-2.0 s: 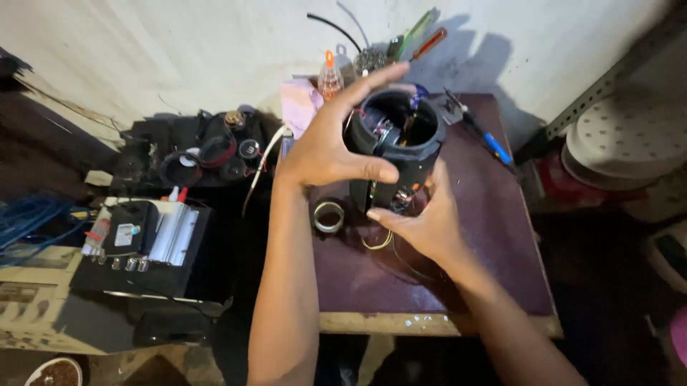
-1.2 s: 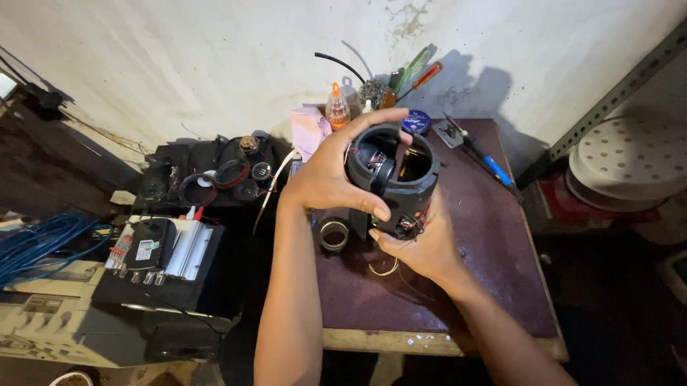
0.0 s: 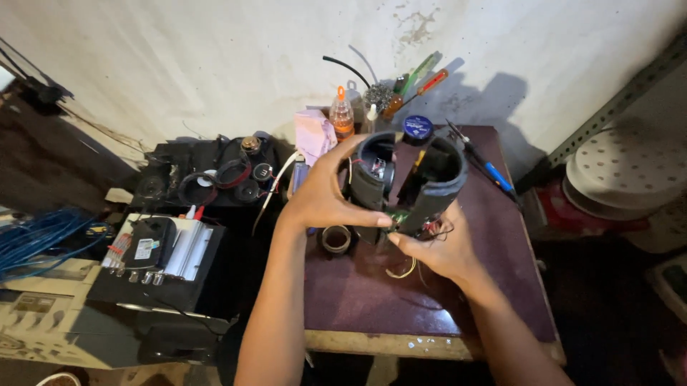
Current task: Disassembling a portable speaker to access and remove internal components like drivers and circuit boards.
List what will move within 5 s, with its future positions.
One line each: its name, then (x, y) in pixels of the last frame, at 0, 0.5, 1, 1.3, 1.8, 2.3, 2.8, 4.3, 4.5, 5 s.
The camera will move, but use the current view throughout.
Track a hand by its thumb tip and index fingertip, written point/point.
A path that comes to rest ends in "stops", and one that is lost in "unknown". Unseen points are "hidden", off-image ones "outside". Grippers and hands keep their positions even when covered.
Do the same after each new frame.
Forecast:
black speaker housing half with two drivers: (370, 184) (361, 180) (360, 179) (359, 179) (359, 180) (371, 188) (370, 179) (394, 253) (391, 244) (387, 237)
black speaker housing half with circuit boards: (433, 189) (436, 185) (441, 184) (439, 185) (431, 182) (439, 182) (445, 174) (452, 308) (438, 298) (433, 295)
left hand: (389, 226)/(388, 139) (381, 217)/(371, 139) (378, 218)/(368, 141) (379, 217)/(367, 136) (377, 215)/(360, 131) (392, 215)/(376, 134) (400, 207)/(369, 126) (411, 299)/(357, 243) (400, 287)/(347, 231) (386, 275)/(341, 215)
right hand: (388, 238)/(409, 211) (389, 234)/(411, 223) (391, 232)/(412, 215) (390, 233)/(409, 212) (412, 229)/(424, 194) (433, 227)/(432, 186) (434, 223)/(446, 156) (454, 299)/(475, 262) (451, 302)/(461, 253) (440, 320)/(453, 280)

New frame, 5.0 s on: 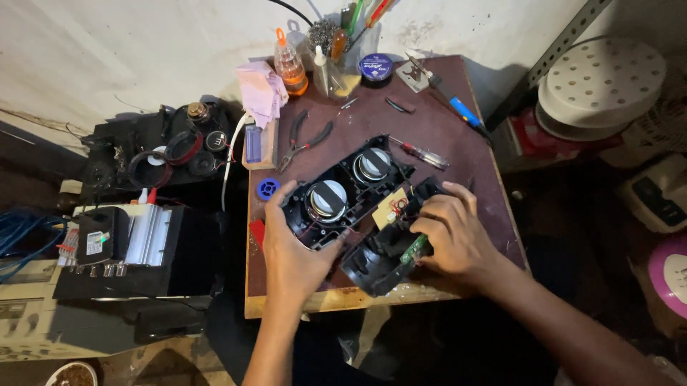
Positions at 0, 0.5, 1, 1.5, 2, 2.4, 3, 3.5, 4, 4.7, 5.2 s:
black speaker housing half with circuit boards: (399, 242) (393, 224) (393, 222) (400, 226) stops
left hand: (344, 231)/(286, 176) (340, 230)/(289, 173) (337, 231)/(289, 172) (339, 225)/(291, 171) (315, 225)/(245, 183) (282, 222)/(253, 194) (280, 217)/(271, 193) (291, 231)/(283, 216) (285, 226)/(285, 218) (280, 208)/(272, 196) (282, 200)/(276, 197)
right hand: (402, 268)/(413, 226) (407, 246)/(414, 222) (430, 246)/(420, 213) (428, 270)/(420, 258) (431, 266)/(424, 269) (470, 177)/(458, 172) (425, 129)/(427, 139) (339, 175)/(330, 177) (316, 186)/(315, 182) (325, 203)/(310, 166) (329, 199)/(312, 168)

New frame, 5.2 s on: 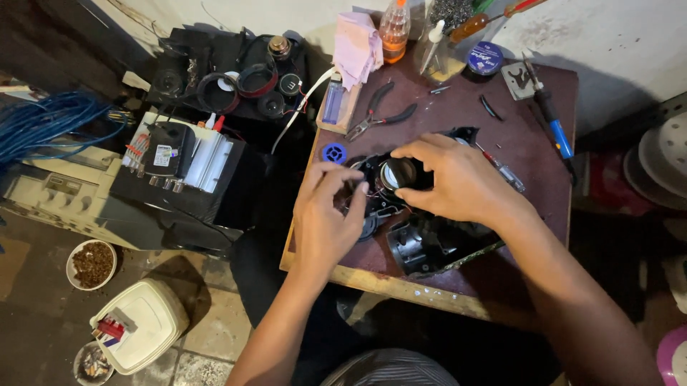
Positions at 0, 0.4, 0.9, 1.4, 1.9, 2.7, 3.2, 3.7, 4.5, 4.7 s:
left hand: (363, 182)/(360, 178) (368, 201)/(368, 197) (372, 188)/(376, 188) (371, 191)/(376, 188) (368, 185)/(377, 180) (373, 183)/(372, 190) (366, 183)/(369, 185) (370, 197)/(375, 192) (362, 208)/(363, 206) (357, 202)/(360, 204)

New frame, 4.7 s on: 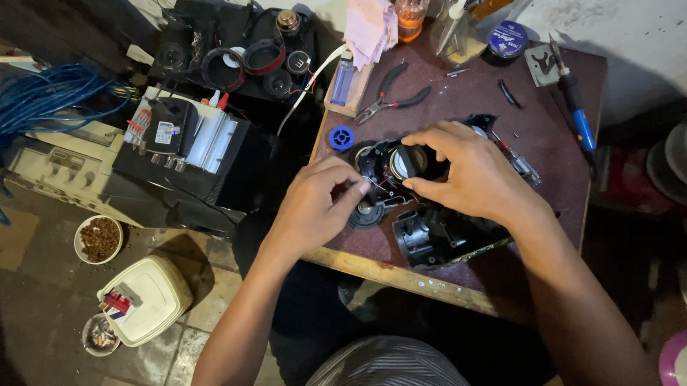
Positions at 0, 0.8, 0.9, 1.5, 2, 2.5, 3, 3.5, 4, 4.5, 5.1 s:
left hand: (363, 189)/(366, 191) (355, 193)/(357, 181) (357, 192)/(359, 182) (368, 193)/(374, 185) (383, 181)/(387, 179) (374, 180)/(378, 183) (372, 175)/(378, 175) (376, 178)/(387, 168) (376, 182)/(390, 171) (377, 177)/(386, 167) (382, 175)/(381, 176)
right hand: (414, 182)/(407, 144) (413, 186)/(406, 145) (414, 186)/(405, 144) (399, 173)/(389, 162) (392, 169)/(387, 173) (388, 167)/(387, 178) (416, 146)/(406, 142) (409, 175)/(405, 141) stops

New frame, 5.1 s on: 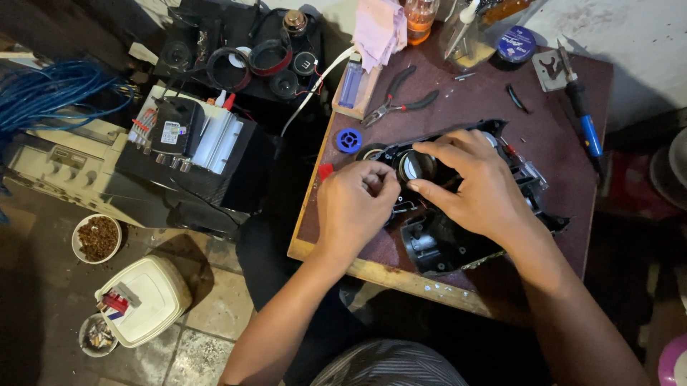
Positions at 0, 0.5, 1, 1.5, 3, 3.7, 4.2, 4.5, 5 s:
black speaker housing half with two drivers: (434, 164) (433, 164) (434, 165) (452, 162) stops
black speaker housing half with circuit boards: (470, 233) (470, 233) (470, 233) (470, 233) (497, 216) (490, 211) (494, 214) (494, 214) (487, 215)
small round black speaker disc: (378, 215) (378, 215) (378, 215) (378, 215) (378, 215) (377, 225) (393, 248) stops
left hand: (391, 178)/(390, 179) (379, 180)/(385, 175) (370, 174)/(366, 162) (387, 172)/(389, 152) (385, 188)/(391, 168) (397, 241)/(381, 200) (391, 234)/(388, 220) (385, 228)/(384, 208) (420, 183)/(417, 156)
right hand: (418, 179)/(415, 147) (416, 179)/(415, 145) (418, 179)/(417, 146) (472, 186)/(488, 155) (552, 196)/(536, 214) (542, 189)/(540, 211) (548, 190)/(541, 219) (548, 191)/(542, 217) (546, 192)/(536, 212)

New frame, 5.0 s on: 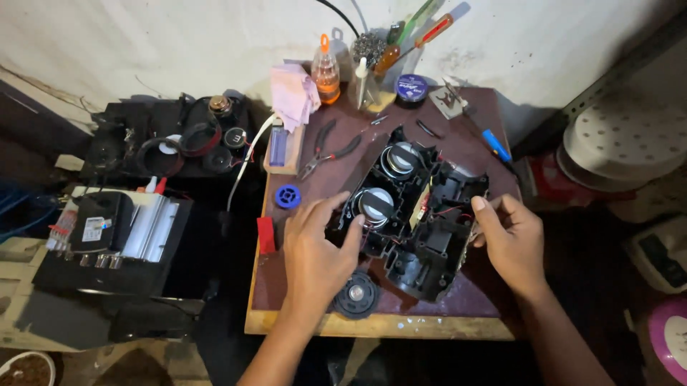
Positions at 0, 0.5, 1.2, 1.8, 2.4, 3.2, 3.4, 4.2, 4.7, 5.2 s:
black speaker housing half with two drivers: (384, 191) (384, 192) (379, 194) (373, 195) (377, 193) (380, 190) (378, 192) (373, 197) stops
black speaker housing half with circuit boards: (436, 236) (438, 238) (398, 258) stops
pliers with red and black handles: (324, 152) (324, 152) (324, 152) (320, 161) (365, 139) (401, 213) (385, 209) (366, 217) (361, 226) (362, 225)
left hand: (359, 218)/(348, 193) (356, 216)/(347, 197) (349, 221)/(340, 203) (343, 222)/(337, 202) (352, 231)/(333, 203) (348, 230)/(335, 198) (347, 231)/(335, 200) stops
right hand: (478, 201)/(476, 221) (473, 205)/(477, 223) (369, 141)/(370, 130) (352, 154)/(320, 138) (384, 171)/(359, 110) (408, 225)/(406, 199) (387, 222)/(398, 195) (371, 209)/(400, 200) (375, 211)/(398, 220) (374, 213)/(404, 213)

